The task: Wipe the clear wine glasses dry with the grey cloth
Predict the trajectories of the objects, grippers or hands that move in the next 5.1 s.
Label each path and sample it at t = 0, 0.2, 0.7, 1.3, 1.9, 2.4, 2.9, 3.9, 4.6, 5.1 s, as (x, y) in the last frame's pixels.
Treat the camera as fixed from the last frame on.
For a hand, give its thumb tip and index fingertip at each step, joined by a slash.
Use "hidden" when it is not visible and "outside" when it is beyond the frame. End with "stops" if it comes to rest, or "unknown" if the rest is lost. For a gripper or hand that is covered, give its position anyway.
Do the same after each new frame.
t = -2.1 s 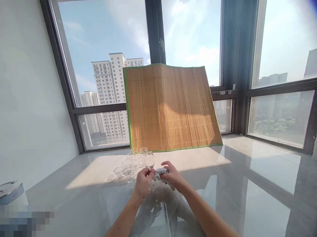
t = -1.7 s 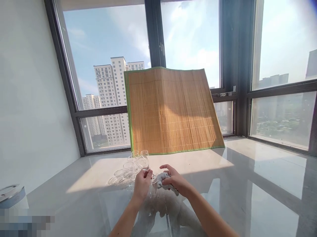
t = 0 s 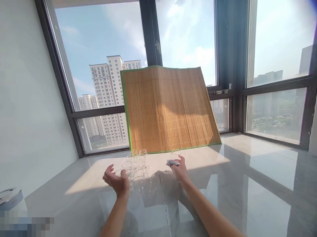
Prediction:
grey cloth: (172, 163) (175, 162) (177, 162) (179, 162) (178, 160) (162, 166) (164, 166) (163, 171) (162, 170) (167, 161)
clear wine glass: (176, 157) (178, 156) (178, 154) (180, 153) stops
clear wine glass: (126, 169) (126, 169) (127, 169) (155, 169) (157, 169) (152, 166) (155, 169) (158, 174) (158, 172) (156, 165)
left hand: (123, 170)/(113, 165) (125, 171)/(114, 167) (133, 175)/(126, 170) (154, 178)/(152, 169) (154, 178)/(153, 169) (153, 172)/(149, 164) (149, 178)/(154, 174) (147, 177)/(152, 172) (148, 177)/(152, 176) (151, 174)/(153, 170)
right hand: (171, 164)/(178, 155) (174, 162)/(181, 154) (174, 161)/(182, 153) (176, 161)/(185, 156) (177, 159)/(189, 153) (165, 170)/(164, 155) (165, 169)/(164, 156) (166, 175)/(163, 163) (164, 174)/(162, 162) (168, 163)/(170, 154)

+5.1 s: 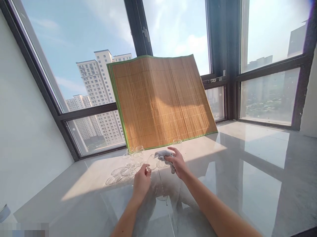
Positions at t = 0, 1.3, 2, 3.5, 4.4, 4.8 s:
grey cloth: (165, 156) (158, 173) (156, 171) (176, 163) (156, 171) (155, 168)
clear wine glass: (153, 162) (150, 161) (154, 161) (175, 148) stops
clear wine glass: (137, 159) (137, 159) (137, 159) (138, 160) (141, 160) (151, 167)
left hand: (149, 170)/(151, 166) (157, 177)/(159, 171) (139, 169)/(134, 168) (143, 171)/(141, 170) (145, 169)/(146, 174) (146, 172)/(149, 172)
right hand: (166, 158)/(168, 149) (160, 175)/(156, 159) (157, 177)/(156, 160) (175, 162)/(174, 156) (160, 174)/(156, 157) (160, 170)/(158, 153)

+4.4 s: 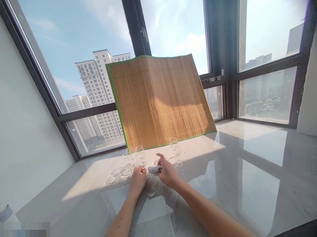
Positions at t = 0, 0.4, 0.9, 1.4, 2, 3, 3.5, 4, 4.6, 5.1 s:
grey cloth: (155, 170) (155, 167) (162, 160) (161, 169) (161, 165) (161, 168) (164, 166) (167, 165) (167, 165) (154, 172)
clear wine glass: (140, 159) (150, 166) (153, 164) (156, 169) (156, 168) (156, 169) (156, 170) (145, 158) (145, 158) hidden
left hand: (144, 168)/(145, 173) (146, 171)/(148, 172) (146, 169)/(149, 168) (144, 172)/(150, 169) (144, 171)/(149, 168) (144, 172)/(149, 170) (147, 175)/(149, 178) (148, 166)/(146, 173) (149, 166)/(146, 174) unknown
right hand: (159, 173)/(155, 156) (160, 169)/(157, 153) (165, 162)/(165, 150) (165, 172)/(162, 160) (162, 168)/(161, 157) (163, 169)/(164, 158) (169, 168)/(166, 157) (175, 168)/(169, 159) (174, 167)/(170, 158) (156, 174)/(155, 163)

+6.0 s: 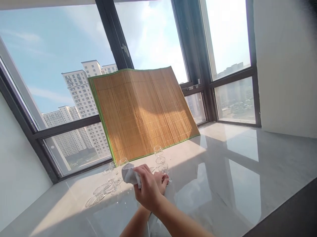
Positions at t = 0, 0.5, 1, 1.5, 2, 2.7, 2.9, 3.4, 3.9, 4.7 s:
grey cloth: (130, 174) (140, 171) (128, 200) (124, 201) (123, 202) (125, 201) (122, 202) (125, 196) (133, 180) (138, 178)
clear wine glass: (112, 176) (112, 176) (112, 177) (118, 177) (118, 176) (120, 176) (121, 175) (119, 176) (127, 184) (131, 184)
right hand: (136, 183)/(131, 171) (143, 176)/(141, 165) (137, 202)/(131, 182) (129, 206)/(129, 182) (130, 200)/(127, 183) (132, 202)/(128, 185) (129, 207)/(125, 187) (133, 202)/(126, 185) (140, 184)/(136, 171) (142, 181)/(143, 164)

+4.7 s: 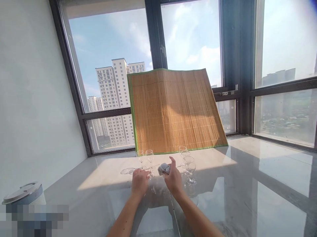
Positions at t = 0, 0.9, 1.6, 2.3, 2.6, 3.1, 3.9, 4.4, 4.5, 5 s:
grey cloth: (164, 169) (167, 167) (161, 173) (159, 179) (159, 181) (150, 184) (157, 178) (166, 170) (167, 169) (169, 171)
clear wine glass: (157, 172) (159, 178) (139, 164) (149, 164) (153, 163) (153, 162) (162, 159) (172, 155) stops
clear wine glass: (149, 155) (149, 155) (149, 155) (149, 155) (149, 155) (149, 155) (149, 155) (148, 157) (149, 158) (148, 162)
left hand: (146, 176)/(150, 176) (152, 180)/(154, 181) (149, 168)/(150, 171) (154, 176)/(154, 179) (152, 179)/(155, 174) (144, 175)/(150, 170) (149, 172)/(154, 168) (150, 172)/(154, 169) (150, 173)/(154, 170) (151, 178)/(155, 175)
right hand: (168, 173)/(170, 158) (165, 169)/(171, 158) (160, 177)/(162, 166) (163, 184)/(165, 167) (162, 187)/(161, 172) (158, 191)/(153, 176) (164, 185)/(160, 171) (172, 175)/(170, 164) (172, 175)/(170, 164) (175, 178)/(172, 165)

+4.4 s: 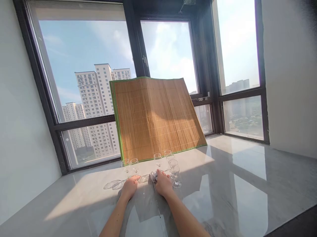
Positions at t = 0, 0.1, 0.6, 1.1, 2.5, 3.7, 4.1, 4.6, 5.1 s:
grey cloth: (154, 177) (155, 176) (156, 178) (159, 179) (147, 177) (153, 177) (151, 176) (151, 179) (149, 177)
clear wine glass: (134, 166) (135, 167) (134, 172) (134, 172) (145, 177) stops
left hand: (137, 183)/(142, 178) (137, 183)/(142, 179) (138, 189)/(143, 185) (138, 188)/(143, 185) (138, 183)/(141, 184) (138, 184)/(142, 182) (139, 184)/(142, 183) (140, 185)/(143, 182) (139, 184)/(141, 185)
right hand: (159, 182)/(157, 171) (160, 181)/(158, 170) (163, 184)/(159, 171) (167, 185)/(161, 172) (151, 182)/(148, 167) (157, 181)/(155, 167) (154, 173)/(153, 168) (155, 175)/(155, 167) (154, 181)/(151, 169)

